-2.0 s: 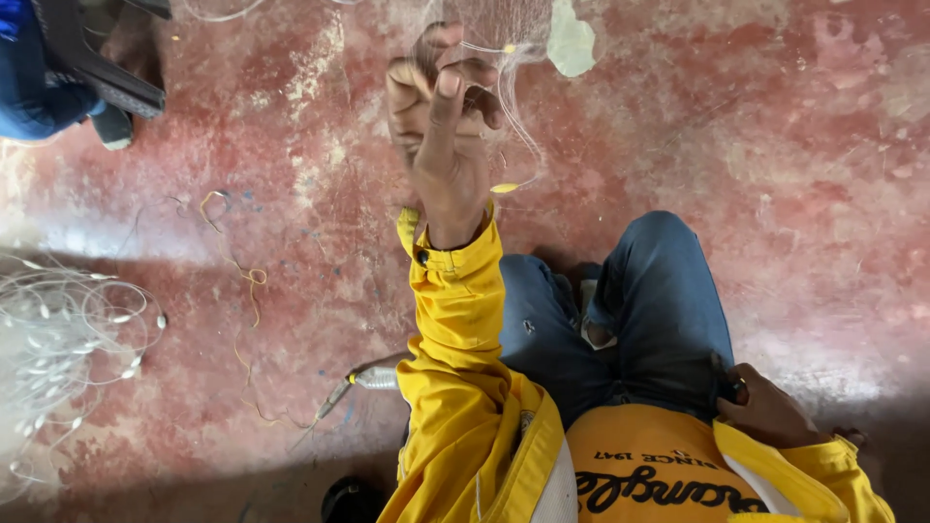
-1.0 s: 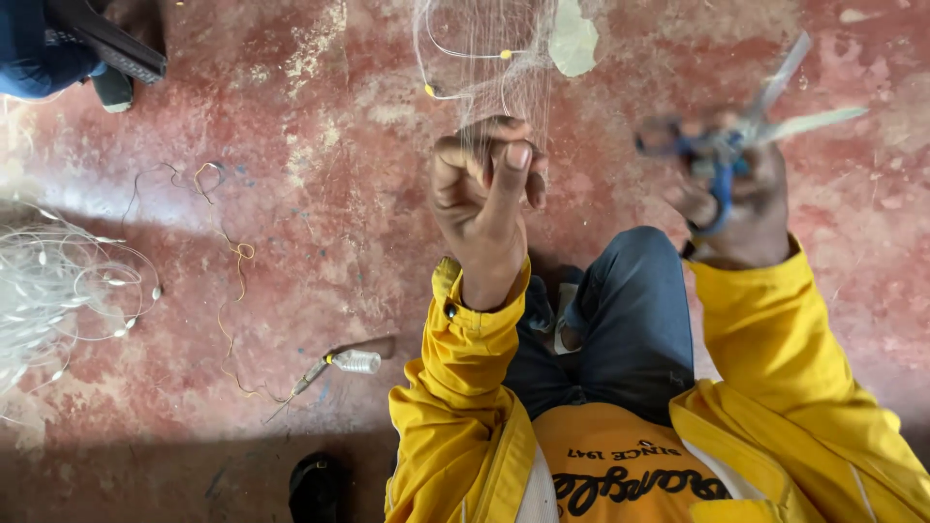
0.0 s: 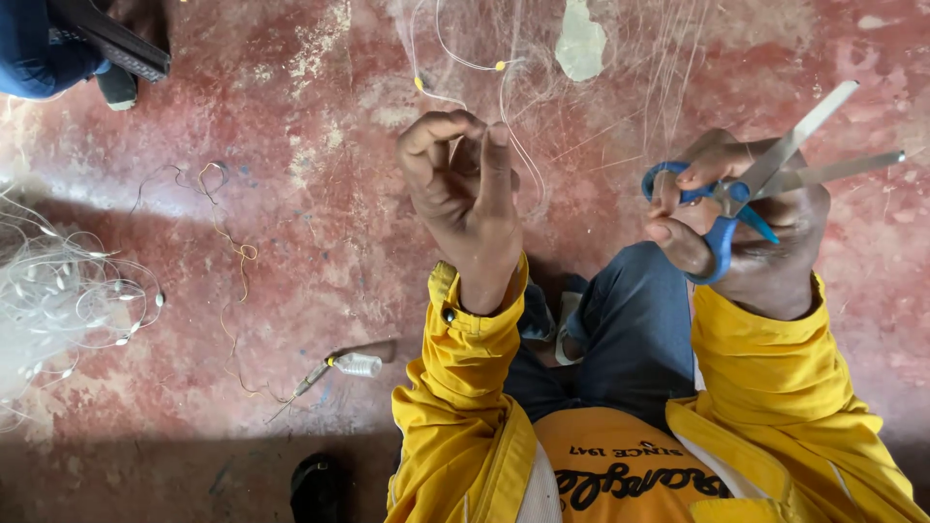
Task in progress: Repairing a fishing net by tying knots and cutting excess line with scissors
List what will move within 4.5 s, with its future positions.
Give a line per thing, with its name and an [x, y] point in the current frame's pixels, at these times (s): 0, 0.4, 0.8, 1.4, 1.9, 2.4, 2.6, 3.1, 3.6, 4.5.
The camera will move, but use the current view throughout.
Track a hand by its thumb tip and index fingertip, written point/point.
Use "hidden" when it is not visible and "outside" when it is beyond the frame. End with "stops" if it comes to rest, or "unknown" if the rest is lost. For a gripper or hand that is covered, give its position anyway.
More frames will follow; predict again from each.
blue-handled scissors: [737, 193] [734, 196] [751, 196] [759, 189] [765, 190] [771, 199] [771, 200] [765, 197] [750, 200] [726, 155]
clear fishing net with yellow floats: [538, 73] [542, 65] [552, 61] [575, 54] [579, 57] [584, 52] [581, 50] [594, 42] [614, 35] [577, 45]
teal netting needle: [757, 224] [758, 228] [772, 230] [781, 223] [786, 225] [793, 236] [792, 238] [788, 233] [775, 232] [748, 189]
left hand: [498, 133]/[465, 129] [511, 149]/[523, 117] [505, 147]/[541, 121] [548, 126]/[548, 113] [516, 119]/[498, 90] [651, 99]/[661, 51] [643, 108]/[664, 89] [559, 107]/[584, 115] [593, 121]/[600, 75] [540, 166]/[537, 157]
right hand: [651, 223]/[697, 193] [654, 226]/[689, 182] [667, 228]/[700, 185] [677, 224]/[716, 184] [690, 227]/[741, 207] [686, 230]/[725, 185] [685, 234]/[721, 186] [686, 233]/[724, 184] [677, 231]/[712, 190] [664, 205]/[709, 152]

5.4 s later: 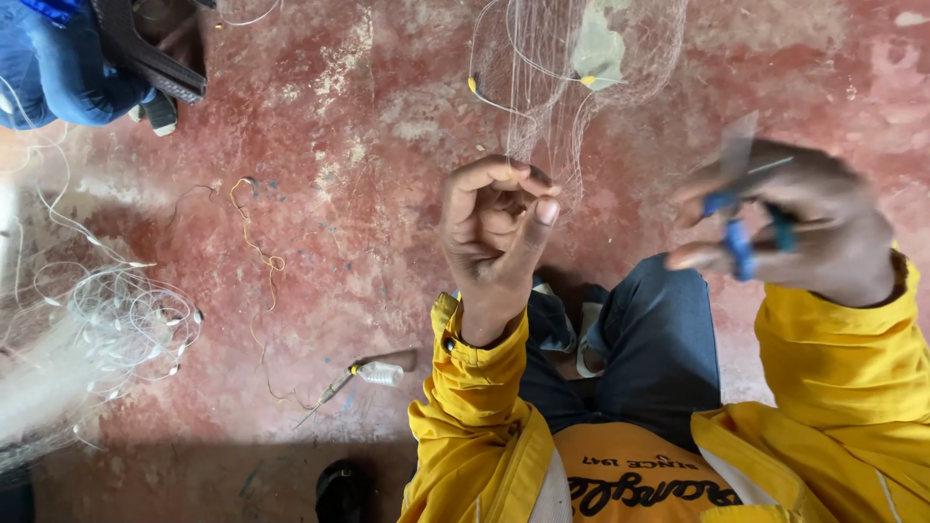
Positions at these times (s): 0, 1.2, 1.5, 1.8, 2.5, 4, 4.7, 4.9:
blue-handled scissors: [731, 200] [617, 211] [614, 213] [614, 211] [632, 174] [630, 184] [607, 188] [608, 184]
clear fishing net with yellow floats: [567, 76] [551, 94] [551, 92] [549, 90] [553, 83] [589, 56] [600, 70] [613, 71]
teal netting needle: [780, 227] [671, 230] [670, 229] [670, 229] [663, 174] [665, 179] [642, 213] [643, 212]
left hand: [550, 204]/[520, 178] [535, 229]/[517, 202] [534, 226]/[517, 201] [538, 223]/[520, 196] [523, 206]/[507, 181] [507, 202]/[492, 210] [512, 214]/[496, 213] [527, 220]/[509, 215]
right hand: [682, 269]/[709, 178] [626, 218]/[603, 188] [628, 220]/[601, 187] [624, 240]/[601, 189] [603, 243]/[590, 119] [598, 226]/[613, 148] [585, 180]/[599, 162] [589, 174]/[598, 154]

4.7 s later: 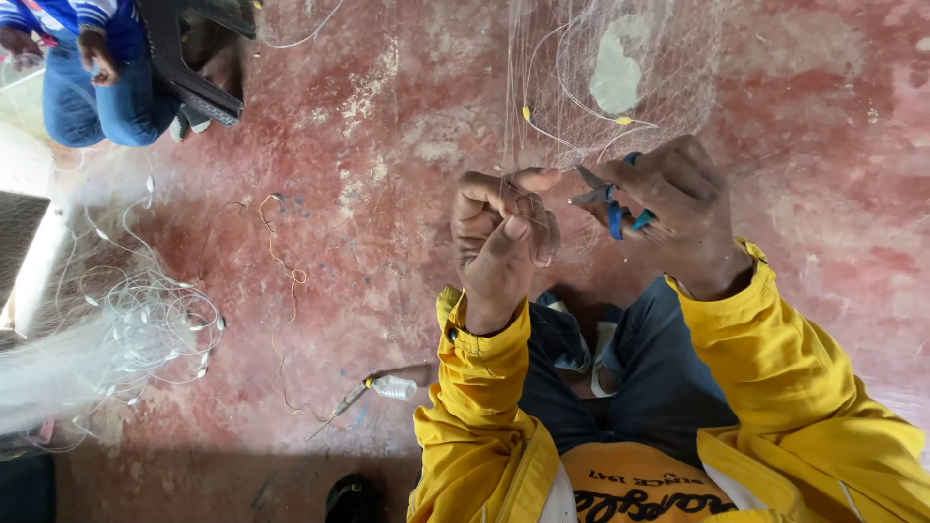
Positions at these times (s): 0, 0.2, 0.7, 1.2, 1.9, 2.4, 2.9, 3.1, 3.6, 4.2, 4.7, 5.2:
blue-handled scissors: [609, 196] [609, 192] [613, 186] [612, 185] [631, 163] [663, 213] [690, 252] [691, 257] [682, 264] [674, 262] [682, 268] [679, 268]
clear fishing net with yellow floats: [599, 87] [611, 88] [628, 93] [632, 93] [627, 94] [595, 118] [625, 124] [628, 126] [638, 128] [653, 125] stops
teal netting needle: [642, 219] [642, 218] [643, 215] [643, 215] [654, 179] [683, 225] [713, 266] [714, 270] [707, 276] [704, 274] [714, 282] [711, 288]
left hand: [519, 218]/[504, 217] [532, 223]/[516, 219] [546, 222]/[530, 221] [543, 223]/[530, 218] [516, 217]/[515, 205] [481, 192]/[469, 178] [520, 190]/[504, 188] [500, 189]/[496, 179] [532, 180]/[513, 177] [567, 183]/[528, 180] [568, 170]/[547, 164] [563, 170]/[539, 171]
right hand: [588, 189]/[601, 172] [592, 183]/[600, 163] [596, 163]/[606, 145] [591, 165]/[604, 150] [584, 210]/[614, 114] [623, 259]/[630, 210] [648, 298]/[656, 249] [651, 301]/[659, 251] [644, 305]/[647, 257] [640, 305]/[645, 258] [650, 313]/[651, 262] [648, 317]/[647, 266]

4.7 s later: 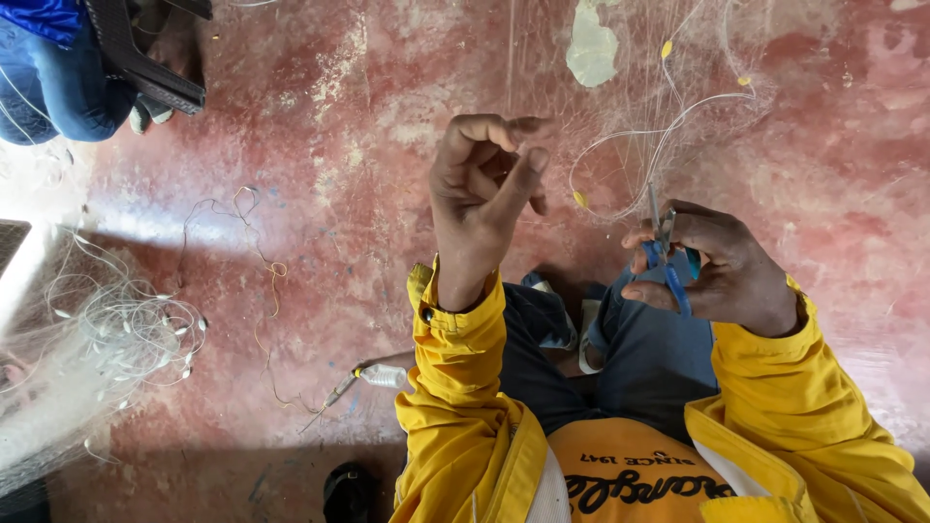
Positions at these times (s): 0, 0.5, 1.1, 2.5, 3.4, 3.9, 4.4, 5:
blue-handled scissors: [661, 250] [658, 250] [648, 250] [649, 238] [626, 197] [631, 250] [567, 263] [548, 250]
clear fishing net with yellow floats: [628, 99] [620, 99] [610, 93] [613, 103] [611, 111] [594, 111] [578, 109] [573, 111]
teal netting needle: [693, 263] [690, 269] [681, 263] [683, 251] [658, 236] [675, 274] [613, 276] [601, 267]
left hand: [538, 153]/[515, 148] [533, 154]/[506, 157] [521, 156]/[489, 165] [538, 187]/[513, 182] [543, 219]/[525, 209] [516, 183]/[490, 183] [470, 169]/[454, 188] [483, 179]/[467, 185]
right hand: [630, 296]/[630, 245] [628, 301]/[625, 249] [617, 296]/[620, 243] [604, 265]/[631, 229] [632, 171]/[622, 174] [588, 286]/[599, 240] [544, 309]/[537, 277] [530, 305]/[525, 278]

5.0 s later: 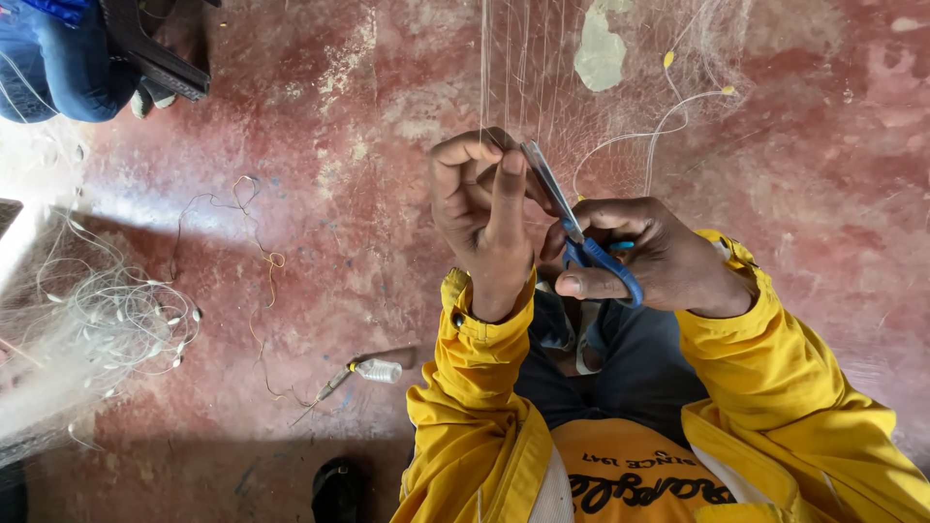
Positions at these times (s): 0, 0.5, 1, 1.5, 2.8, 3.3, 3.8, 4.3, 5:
blue-handled scissors: [571, 228] [577, 227] [587, 219] [579, 215] [573, 210] [572, 212] [571, 213] [589, 217] [584, 231]
clear fishing net with yellow floats: [607, 87] [607, 88] [611, 88] [606, 92] [593, 97] stops
teal netting needle: [623, 245] [632, 244] [644, 234] [633, 227] [627, 219] [627, 218] [624, 217] [641, 227] [638, 237]
right hand: [551, 282]/[547, 256] [567, 286]/[556, 262] [583, 283]/[572, 261] [572, 277]/[563, 257] [569, 269]/[569, 257] [570, 271]/[567, 257] [564, 272]/[565, 260] [587, 283]/[575, 259] [589, 294]/[574, 266]

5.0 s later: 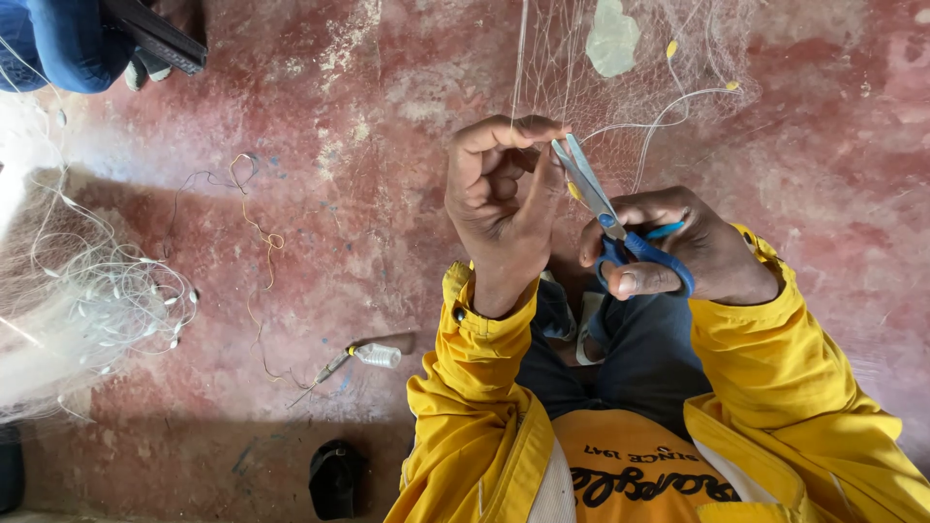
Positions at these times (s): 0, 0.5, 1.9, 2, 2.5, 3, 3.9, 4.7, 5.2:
blue-handled scissors: [607, 221] [605, 219] [702, 336] [713, 352] [716, 363] [716, 405] [706, 430] [713, 422] [726, 435]
clear fishing net with yellow floats: [625, 80] [619, 77] [532, 92] [538, 98] [545, 158] [537, 184] [585, 226] [655, 267] [656, 200]
teal netting needle: [666, 230] [663, 228] hidden hidden [731, 365] hidden hidden hidden hidden
left hand: [556, 143]/[524, 141] [554, 147]/[526, 139] [516, 147]/[493, 125] [521, 150]/[498, 127] [522, 184]/[501, 158] [505, 190]/[488, 157] [541, 218]/[527, 183] [587, 242]/[570, 202] [572, 195]/[563, 160]
right hand: [611, 288]/[595, 257] [612, 285]/[592, 258] [682, 363]/[696, 326] [687, 374]/[710, 349] [696, 366]/[722, 357] [710, 406]/[722, 394] [701, 434]/[702, 407] [698, 427]/[721, 414] [712, 371]/[720, 355]

